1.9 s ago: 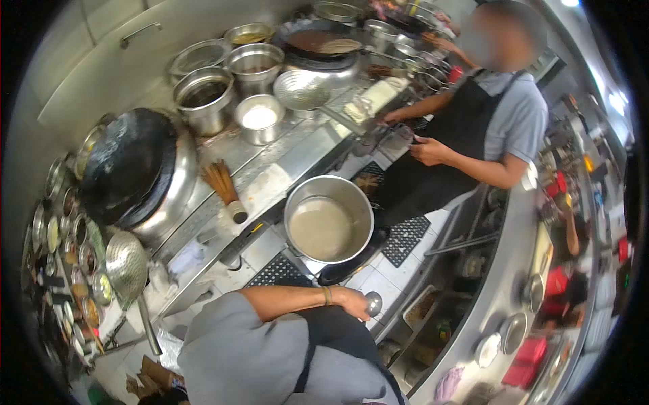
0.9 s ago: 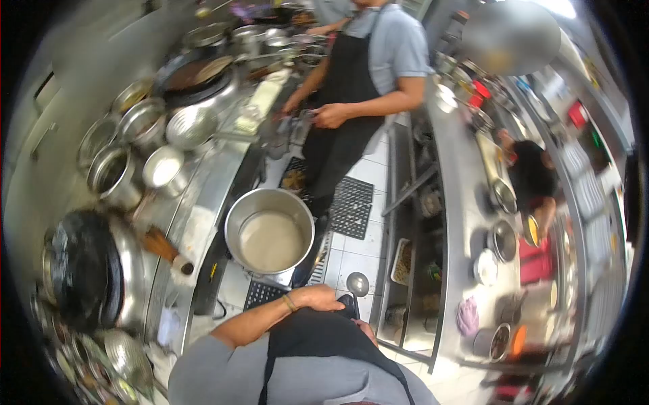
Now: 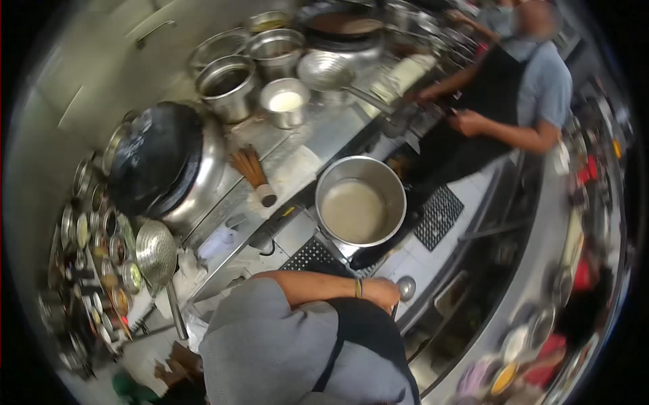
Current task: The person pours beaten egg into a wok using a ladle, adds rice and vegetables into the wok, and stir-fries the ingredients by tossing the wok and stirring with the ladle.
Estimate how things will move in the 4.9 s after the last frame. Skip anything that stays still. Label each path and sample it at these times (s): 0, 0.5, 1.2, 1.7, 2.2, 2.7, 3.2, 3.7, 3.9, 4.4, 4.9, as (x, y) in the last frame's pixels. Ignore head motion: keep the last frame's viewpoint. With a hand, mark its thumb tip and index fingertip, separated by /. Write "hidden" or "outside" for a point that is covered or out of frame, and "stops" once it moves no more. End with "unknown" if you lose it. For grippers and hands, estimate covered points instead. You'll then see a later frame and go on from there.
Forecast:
long steel ladle with wooden handle: (404, 291) (405, 282) hidden hidden hidden hidden (416, 296) (406, 295) (403, 295) (399, 310) (471, 327)
left hand: (387, 317)/(381, 303) (390, 311)/(386, 300) (387, 308)/(382, 297) (393, 313)/(396, 305) unknown
right hand: (392, 321)/(392, 327) (417, 309)/(417, 316) (463, 340)/(461, 348) (412, 311)/(411, 318) (391, 289)/(392, 295) (399, 298)/(400, 304) (397, 320)/(397, 325) (388, 320)/(388, 325) (383, 318)/(382, 323) (378, 321)/(377, 325) (436, 352)/(434, 346)

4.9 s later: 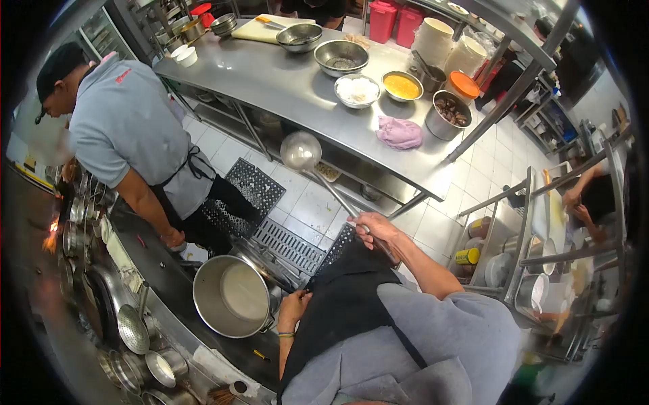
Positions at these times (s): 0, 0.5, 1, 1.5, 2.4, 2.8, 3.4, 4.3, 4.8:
long steel ladle with wooden handle: (324, 182) (436, 95) (442, 97) (434, 102) (434, 98) (442, 94) (453, 90) (463, 73) (457, 76)
steel bowl of beaten egg: (402, 86) (402, 86) (402, 86) (402, 86) (402, 86) (402, 86) (411, 87) (417, 86) (417, 86)
left hand: (311, 293)/(305, 292) (346, 248)/(339, 247) (371, 229)/(365, 230) (358, 231)/(354, 232) (363, 201)/(359, 203) (396, 97)/(394, 100) (407, 96)/(405, 92) (409, 123)/(408, 120) (348, 222)/(345, 218)
right hand: (356, 221)/(351, 222) (441, 134)/(434, 133) (451, 130)/(446, 127) (440, 130)/(439, 131) (446, 114)/(443, 118) (454, 107)/(448, 111) (465, 103)/(458, 106) (483, 87)/(471, 87) (481, 91)/(467, 90)

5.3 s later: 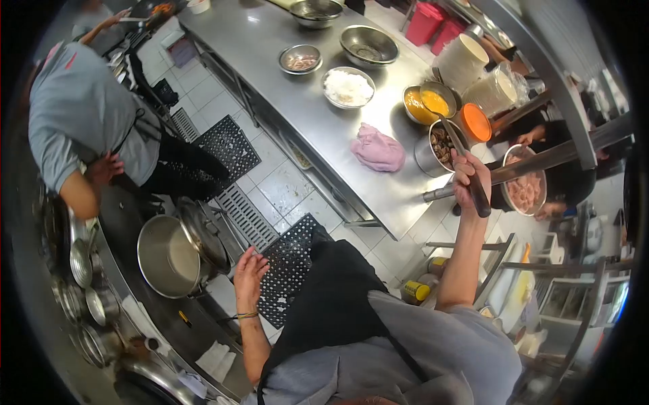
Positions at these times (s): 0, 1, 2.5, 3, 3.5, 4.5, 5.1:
long steel ladle with wooden handle: (453, 137) (144, 388) outside (149, 403) outside outside (148, 401)
left hand: (253, 258)/(253, 249) (255, 358)/(252, 352) (258, 378)/(257, 375) (263, 376)/(263, 371) (267, 374)/(268, 370) unknown
right hand: (469, 153)/(454, 150) (161, 398)/(166, 394) outside outside outside outside/(156, 404) (153, 404)/(147, 400)

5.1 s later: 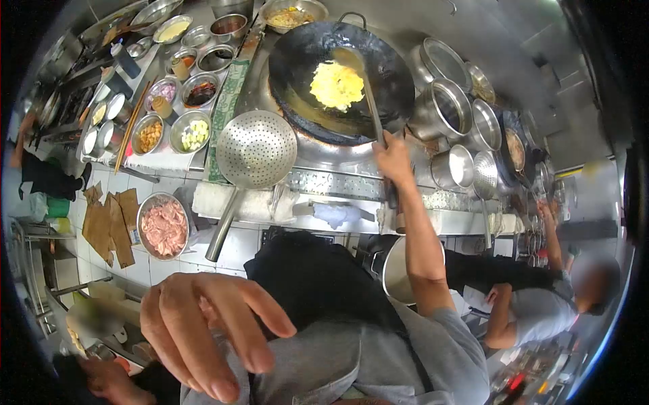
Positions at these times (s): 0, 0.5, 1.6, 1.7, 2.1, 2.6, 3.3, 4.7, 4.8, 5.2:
long steel ladle with wooden handle: (373, 113) (383, 134) (413, 224) stops
small steel bowl for chopped meat: hidden hidden outside outside outside outside (430, 365) (429, 114) (443, 150) (386, 352)
left hand: (225, 390)/(218, 398) (197, 289)/(190, 270) (344, 135)/(342, 120) (346, 150)/(344, 129) (333, 253)/(336, 248) (342, 249)/(341, 249) (365, 224)/(370, 224) (305, 257)/(309, 256) (310, 259)/(315, 259) (364, 247)/(362, 251)
right hand: (377, 143)/(384, 133) (386, 192)/(396, 178) (404, 314)/(410, 313) (400, 343)/(403, 343) outside (431, 401)/(430, 399) (424, 375)/(424, 369) (435, 137)/(450, 119) (444, 166)/(461, 153) (377, 361)/(383, 357)

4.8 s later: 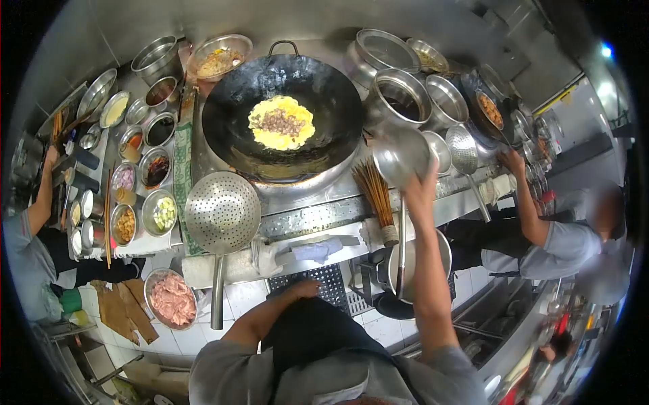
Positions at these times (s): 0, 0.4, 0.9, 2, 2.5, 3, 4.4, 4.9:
small steel bowl for chopped meat: (402, 156) (414, 358) outside outside hidden hidden hidden hidden
steel bowl of white rice: outside outside outside outside outside (425, 378) (102, 316) (90, 306)
left hand: (315, 292)/(320, 289) (363, 262)/(362, 267) (360, 233)/(363, 231) (322, 277)/(317, 282) (337, 323)/(331, 323) (377, 369)/(378, 363) (115, 334)/(112, 333) (103, 324)/(100, 322)
right hand: (409, 170)/(423, 150) (408, 369)/(413, 363) outside outside outside (421, 394)/(427, 387) (111, 323)/(108, 318) (90, 309)/(86, 306)

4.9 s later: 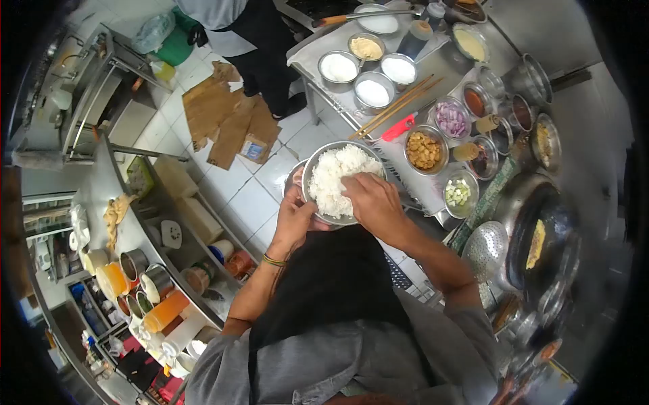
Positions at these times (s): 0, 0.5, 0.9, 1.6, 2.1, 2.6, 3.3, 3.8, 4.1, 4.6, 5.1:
steel bowl of white rice: (344, 181) (319, 174) (315, 162) (335, 162) (314, 153) (292, 138) (299, 113) (311, 82) (307, 110) (300, 116) (317, 94)
small metal seasoning spoon: hidden hidden hidden hidden hidden (378, 46) (388, 53) (374, 49) (359, 63) (363, 72) (397, 64)
left hand: (317, 203)/(313, 196) (300, 190)/(301, 180) (294, 182)/(290, 174) (310, 183)/(306, 175) (290, 183)/(288, 176) (273, 176)/(269, 172) (276, 151)/(273, 146) (295, 108)/(292, 104) (287, 141)/(286, 136) (279, 147)/(276, 142) (297, 119)/(294, 115)
right hand: (350, 193)/(348, 183) (326, 183)/(307, 168) (340, 188)/(337, 167) (343, 180)/(329, 167) (362, 73)/(364, 62) (388, 49)/(388, 45) (410, 58)/(405, 57) (400, 65)/(395, 63) (376, 69)/(373, 67) (390, 75)/(385, 74) (416, 80)/(415, 75)

